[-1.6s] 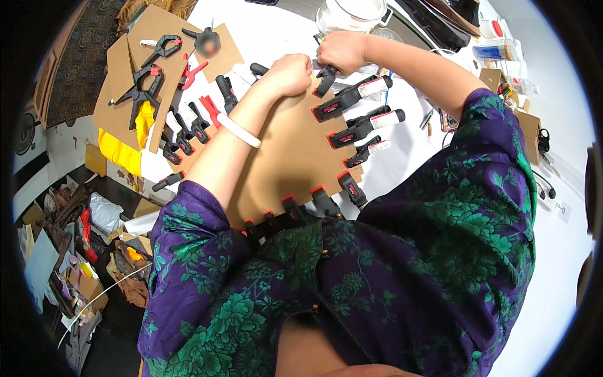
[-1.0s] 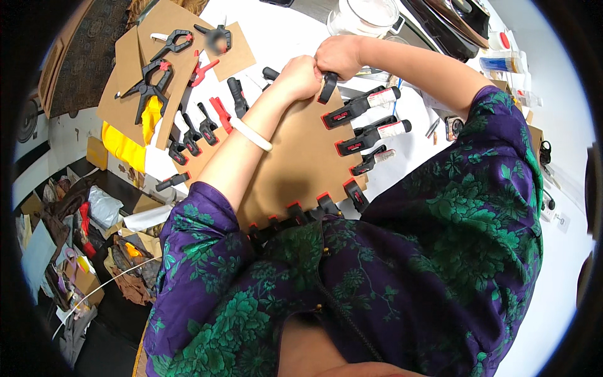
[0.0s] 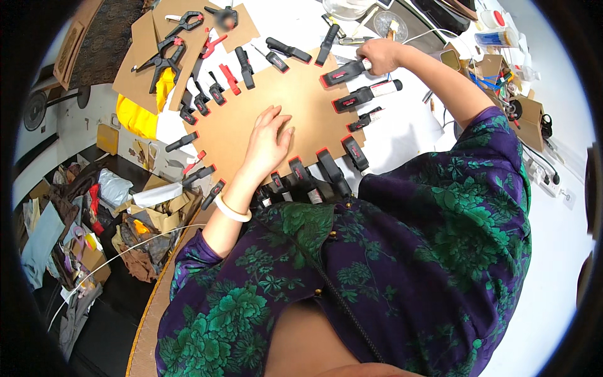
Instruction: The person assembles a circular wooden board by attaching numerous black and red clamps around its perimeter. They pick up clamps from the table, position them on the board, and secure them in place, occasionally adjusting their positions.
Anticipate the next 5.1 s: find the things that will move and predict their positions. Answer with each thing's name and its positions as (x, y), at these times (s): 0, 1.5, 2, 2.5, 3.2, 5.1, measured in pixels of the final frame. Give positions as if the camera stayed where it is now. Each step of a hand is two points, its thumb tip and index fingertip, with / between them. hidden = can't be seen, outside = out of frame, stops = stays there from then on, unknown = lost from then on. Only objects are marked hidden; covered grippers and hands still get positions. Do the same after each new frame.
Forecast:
large black clamp with red tips and label: (347, 73) (404, 92) (404, 92) (404, 92) (404, 92) (409, 70)
small black spring clamp: hidden (321, 44) (356, 66) (341, 77) (401, 134) (401, 134)
left hand: (288, 129)/(287, 118) (299, 52)/(313, 34) (286, 86)/(280, 73) (278, 104)/(270, 93) (281, 103)/(277, 96) (278, 100)/(277, 97)
right hand: (375, 70)/(367, 61) (307, 71)/(305, 41) (373, 67)/(375, 64) (353, 81)/(356, 74) (370, 73)/(366, 55) (412, 91)/(425, 83)

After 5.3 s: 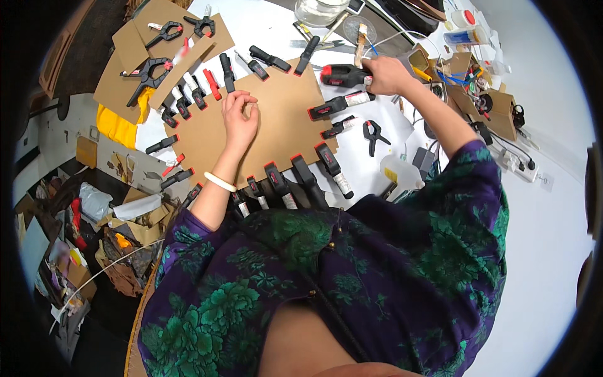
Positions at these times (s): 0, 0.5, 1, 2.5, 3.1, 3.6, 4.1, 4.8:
large black clamp with red tips and label: (347, 75) (320, 80) (319, 80) (323, 81) stops
left hand: (254, 108)/(254, 104) (256, 108)/(255, 104) (254, 106)/(254, 104) (279, 131)/(279, 121) (179, 152)/(178, 147) (175, 190)/(173, 189) (244, 171)/(243, 167) (298, 155)/(299, 150)
right hand: (372, 84)/(370, 72) (345, 83)/(334, 75) (344, 79)/(331, 71) (339, 117)/(334, 118) (342, 148)/(339, 150) (334, 145)/(335, 141) (339, 153)/(347, 146) (351, 156)/(362, 150)

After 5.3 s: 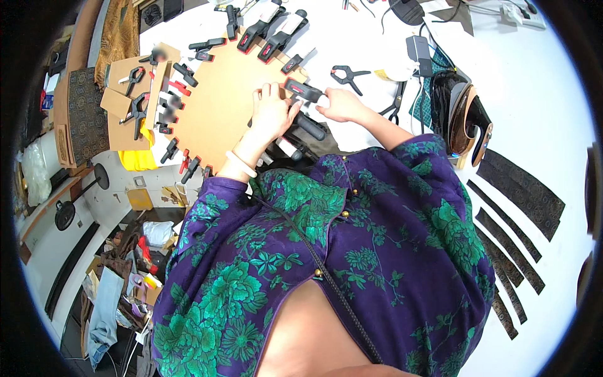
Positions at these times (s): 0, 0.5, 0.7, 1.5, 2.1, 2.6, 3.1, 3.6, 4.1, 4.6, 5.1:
small black spring clamp: (349, 77) (346, 74) (338, 72) (307, 86) (311, 82) (310, 81) (310, 80) (310, 82) stops
large black clamp with red tips and label: (307, 92) (340, 115) stops
left hand: (300, 107)/(291, 103) (289, 102)/(283, 101) (275, 104)/(273, 103) (265, 110)/(263, 111) (265, 111)/(263, 112) (301, 95)/(285, 86) (299, 96)/(284, 90) (296, 96)/(280, 90) (291, 90)/(278, 88) (172, 111)/(171, 111) (161, 54)/(155, 63)
right hand: (320, 109)/(333, 100) (352, 85)/(356, 70) (347, 82)/(350, 73) (311, 95)/(320, 93) (316, 91)/(326, 87) (310, 91)/(321, 88) (316, 92)/(325, 90) (314, 92)/(322, 91) (309, 91)/(319, 87) (322, 88)/(326, 80) (321, 106)/(322, 96)

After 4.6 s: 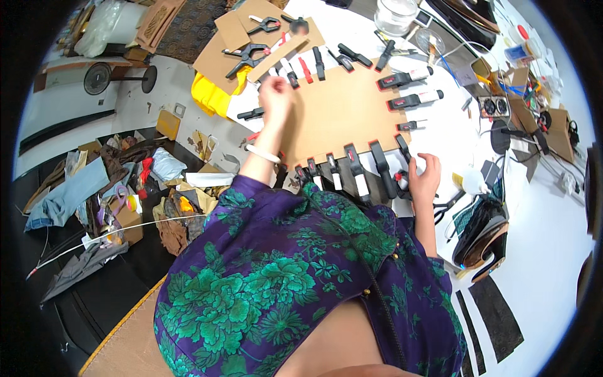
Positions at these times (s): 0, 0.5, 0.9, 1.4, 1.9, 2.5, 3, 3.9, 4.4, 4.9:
small black spring clamp: (297, 25) (302, 22) (356, 47) (391, 199) (410, 173) (393, 154) stops
large black clamp with red tips: (383, 169) (383, 169) (383, 169) (383, 169) (383, 169) (383, 169) (383, 169) (378, 157) (413, 194) (426, 154)
left hand: (287, 83)/(286, 82) (304, 29)/(291, 31) (343, 46)/(349, 40) (370, 188)/(385, 185) (375, 196)/(378, 187) (349, 159)/(347, 145) (342, 157)/(340, 137) (340, 148)/(359, 116) (339, 149)/(356, 120) (255, 37)/(250, 33)
right hand: (415, 160)/(421, 156) (407, 172)/(413, 166) (419, 159)/(437, 144) (381, 215)/(381, 195) (400, 182)/(401, 192) (393, 151)/(397, 170) (398, 165)/(404, 173) (372, 176)/(386, 184) (406, 215)/(420, 210) (420, 169)/(438, 166)

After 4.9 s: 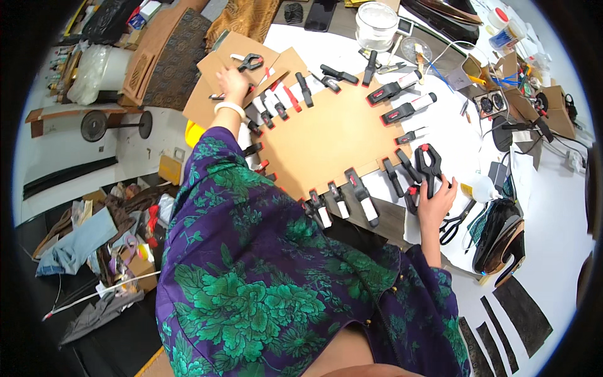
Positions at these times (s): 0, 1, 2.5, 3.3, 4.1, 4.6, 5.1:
large black clamp with red tips: (429, 167) (435, 172) (435, 172) (435, 172) (426, 156) (420, 181) (443, 187)
small black clamp with white label: (248, 62) (388, 196) (380, 179) (369, 178) stops
left hand: (240, 73)/(235, 69) (350, 165)/(350, 158) (343, 158)/(343, 142) (314, 151)/(317, 139) (274, 169)/(274, 164) (225, 130)/(224, 127) (235, 105)/(231, 102)
right hand: (425, 183)/(443, 176) (374, 200)/(385, 209) (372, 191)/(369, 189) (372, 188)/(366, 191) (418, 175)/(422, 177) (408, 198)/(424, 196) (433, 203)/(441, 208)

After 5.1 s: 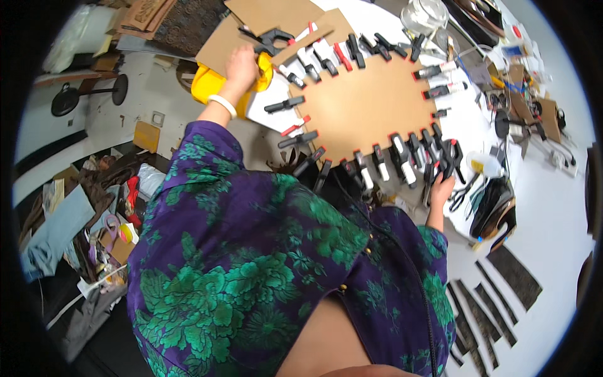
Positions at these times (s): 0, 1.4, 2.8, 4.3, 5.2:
large black clamp with red tips and label: (432, 172) (200, 142) hidden hidden hidden
large black clamp with red tips: (451, 159) (185, 136) hidden hidden hidden
large black clamp with red tips: (268, 41) (195, 138) hidden hidden hidden
small red spring clamp: (311, 28) (311, 28) (331, 31) (250, 77) (358, 40)
cardboard strip and small offcuts: (301, 44) (301, 44) (301, 44) (212, 66) hidden
large cardboard sheet: (233, 42) (233, 42) (233, 42) (233, 42) (301, 35)
left hand: (253, 58)/(248, 54) (208, 148)/(208, 148) (241, 70)/(241, 66) (213, 82)/(210, 71) (190, 85)/(192, 85)
right hand: (440, 172)/(446, 176) (218, 164)/(222, 152) (330, 23)/(341, 28) (246, 67)/(253, 72) (339, 21)/(338, 24)

